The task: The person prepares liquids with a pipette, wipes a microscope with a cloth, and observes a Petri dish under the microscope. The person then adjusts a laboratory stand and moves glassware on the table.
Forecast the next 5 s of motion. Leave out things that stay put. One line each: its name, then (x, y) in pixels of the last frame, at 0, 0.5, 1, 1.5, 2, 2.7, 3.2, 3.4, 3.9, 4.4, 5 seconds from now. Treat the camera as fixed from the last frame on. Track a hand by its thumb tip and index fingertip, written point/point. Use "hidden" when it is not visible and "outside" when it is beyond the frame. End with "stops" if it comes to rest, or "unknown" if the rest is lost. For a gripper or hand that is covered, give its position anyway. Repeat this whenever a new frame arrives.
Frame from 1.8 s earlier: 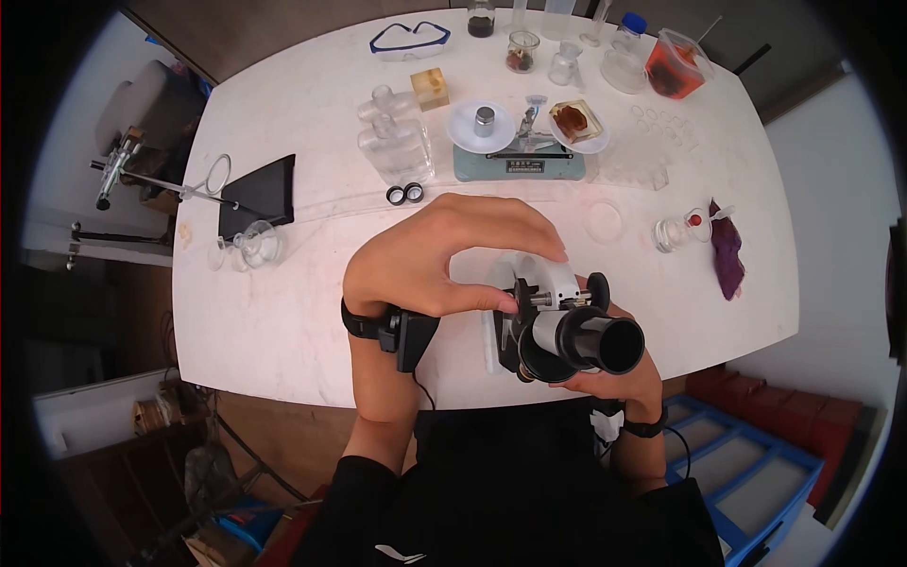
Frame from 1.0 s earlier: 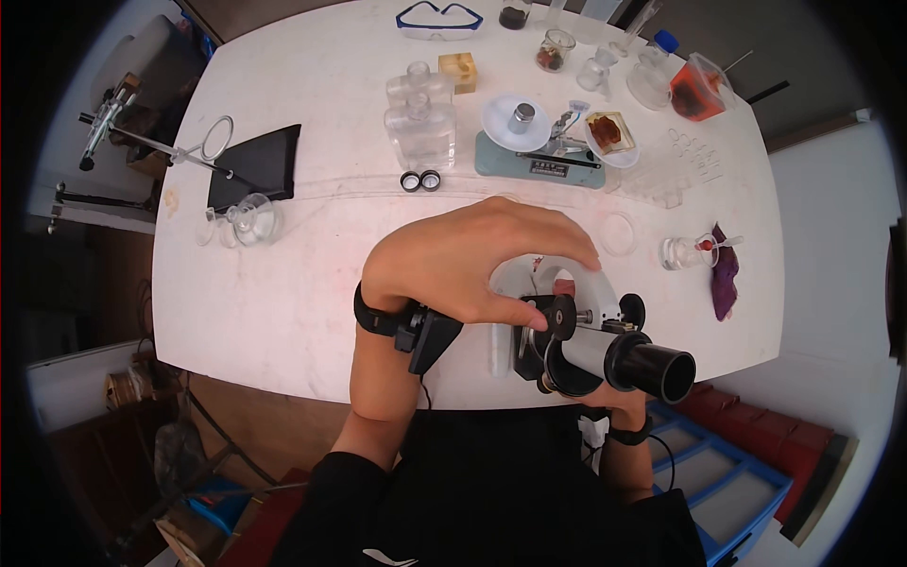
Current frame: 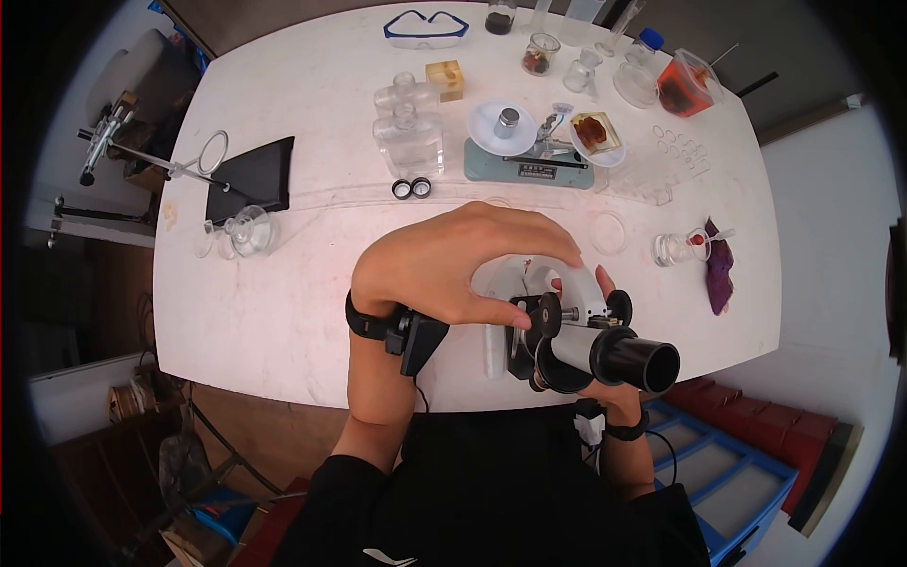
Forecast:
right hand: (550, 360)/(588, 269) (551, 380)/(592, 268) (549, 379)/(598, 268) (542, 377)/(580, 282) (545, 372)/(591, 272) (547, 379)/(587, 281) (546, 374)/(585, 287) (540, 373)/(583, 285) (551, 370)/(561, 324) (545, 355)/(577, 273) (541, 364)/(583, 270)

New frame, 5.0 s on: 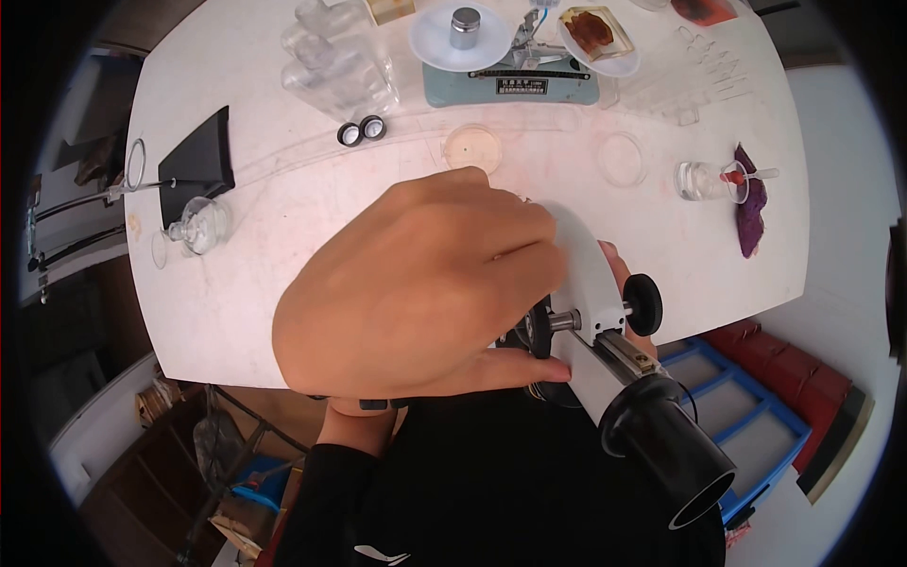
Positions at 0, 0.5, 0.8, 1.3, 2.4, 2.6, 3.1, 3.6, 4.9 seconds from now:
right hand: (539, 350)/(592, 234) (542, 342)/(592, 233) (542, 338)/(588, 233) (542, 348)/(576, 237) (550, 361)/(612, 241) (556, 366)/(615, 248) (579, 360)/(628, 255) (598, 361)/(692, 268) (578, 353)/(660, 244)

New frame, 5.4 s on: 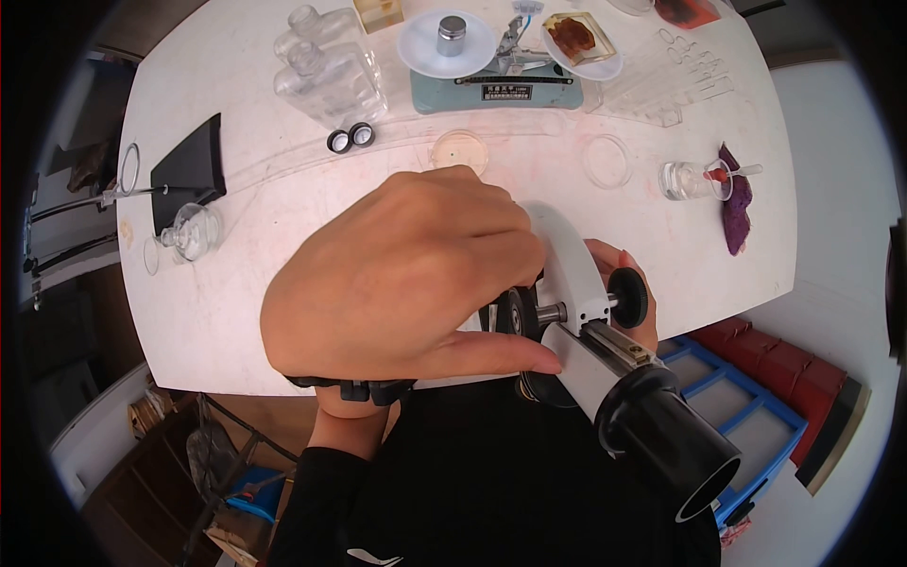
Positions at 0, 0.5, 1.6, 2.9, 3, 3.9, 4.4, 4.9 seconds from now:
purple cloth: (735, 204) (735, 204) (735, 204) (735, 204) (735, 204) (756, 343) (599, 364) (548, 317)
clear Petri dish: hidden hidden (572, 170) (543, 150) stops
left hand: (516, 366)/(514, 283) (516, 366)/(514, 283) (512, 362)/(513, 285) (525, 363)/(513, 291) (538, 373)/(519, 297) (546, 362)/(502, 295) (531, 335)/(526, 291) (500, 299)/(499, 247)
right hand: (556, 366)/(619, 250) (586, 355)/(648, 244) (551, 192)/(594, 120) (712, 213)/(731, 193) (765, 236)/(774, 224) (752, 292)/(752, 285) (622, 356)/(611, 333) (603, 383)/(599, 354)

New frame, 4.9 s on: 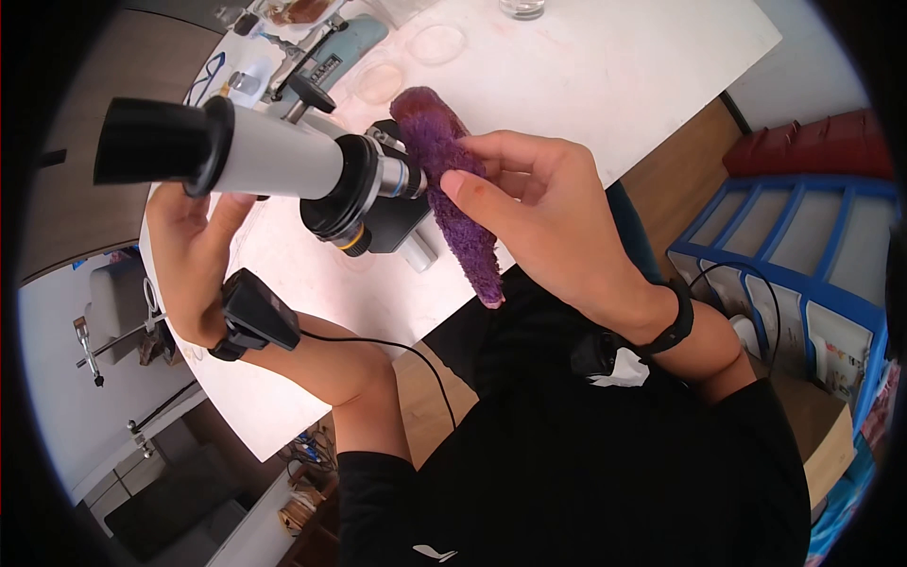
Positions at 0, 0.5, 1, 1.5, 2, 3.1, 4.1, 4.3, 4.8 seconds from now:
purple cloth: (451, 191) (409, 208) (390, 207) (380, 202) (392, 207) (576, 186) outside outside outside
left hand: (250, 184)/(236, 158) (245, 177)/(239, 158) (248, 172)/(240, 154) (246, 175)/(239, 156) (244, 178)/(241, 162) (242, 192)/(221, 160) (262, 197)/(232, 160) (250, 192)/(224, 160) (261, 204)/(236, 168)
right hand: (448, 188)/(445, 168) (402, 242)/(399, 202) (382, 243)/(371, 214) (381, 235)/(368, 214) (409, 232)/(394, 221) (635, 231)/(594, 190) outside outside (642, 14)/(651, 0)

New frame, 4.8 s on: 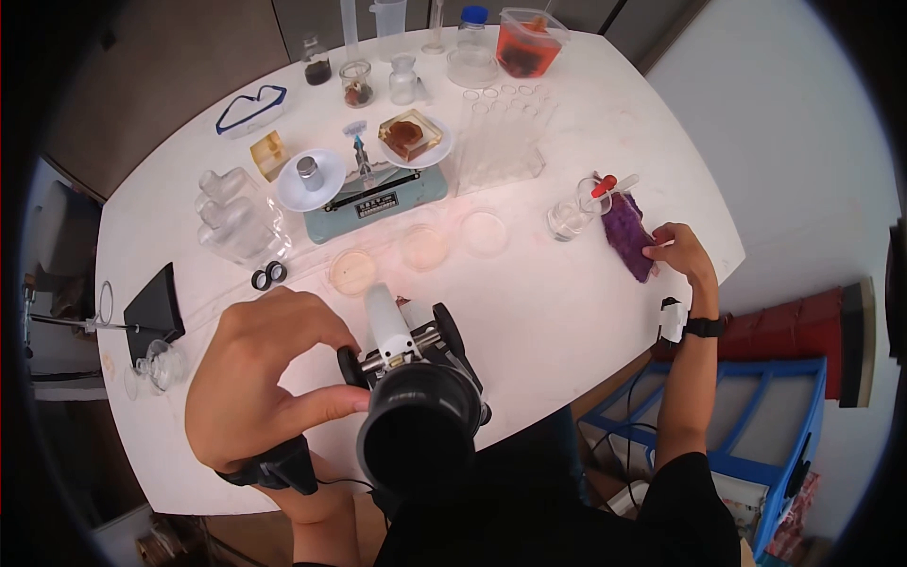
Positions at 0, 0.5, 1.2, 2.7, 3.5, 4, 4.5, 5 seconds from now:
purple cloth: (628, 235) (636, 211) (619, 204) (619, 212) hidden hidden (628, 224) (628, 224)
left hand: (376, 414)/(340, 350) (370, 428)/(341, 346) (373, 427)/(329, 358) (367, 436)/(330, 347) (370, 389)/(327, 335) (290, 411)/(258, 366) (235, 375)/(213, 354) (353, 296)/(325, 244)
right hand: (646, 253)/(657, 237) (665, 203)/(665, 188) (621, 203)/(622, 170) (623, 212)/(631, 200) (589, 295)/(598, 264) (568, 234)/(556, 251) (483, 203)/(480, 174) (489, 215)/(478, 199)

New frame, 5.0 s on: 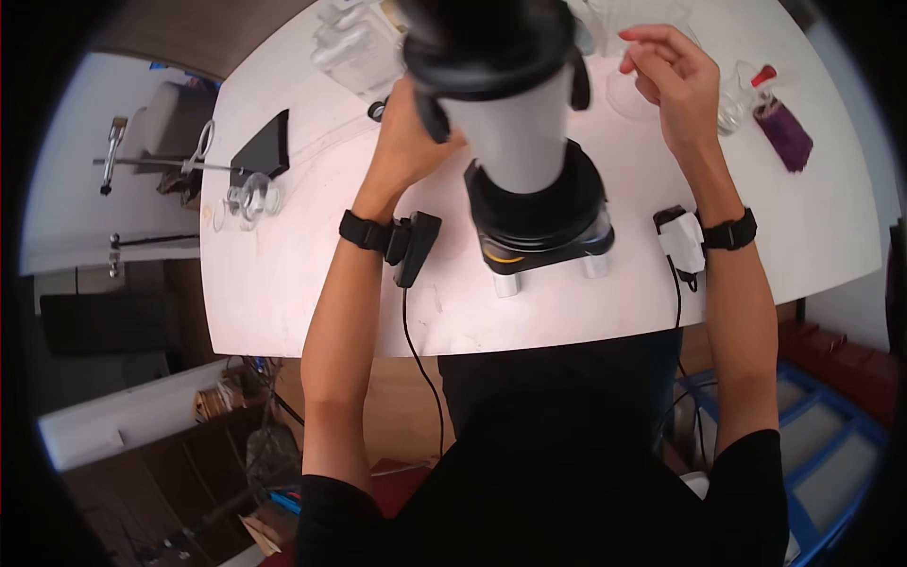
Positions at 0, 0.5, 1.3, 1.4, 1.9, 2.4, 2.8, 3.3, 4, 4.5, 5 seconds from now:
yellowish Petri dish with a dark speck: (490, 103) (494, 103) (458, 174) (452, 187) (416, 267) (475, 252) (501, 234) hidden hidden (515, 228) (536, 217)
left hand: (473, 123)/(447, 63) (464, 136)/(465, 107) (404, 192)/(372, 139) (415, 217)/(366, 133) (439, 310)/(364, 173) (502, 299)/(438, 146) (530, 276)/(465, 133) (550, 261)/(491, 145) (527, 251)/(513, 163) (516, 256)/(482, 105) (521, 244)/(472, 98)
right hand: (635, 48)/(622, 33) (632, 63)/(625, 48) (627, 60)/(621, 50) (628, 61)/(622, 50) (633, 57)/(623, 47) (634, 56)/(624, 50) (637, 59)/(625, 50) (637, 61)/(625, 51) (634, 58)/(622, 46) (636, 64)/(626, 53) (629, 61)/(619, 53)

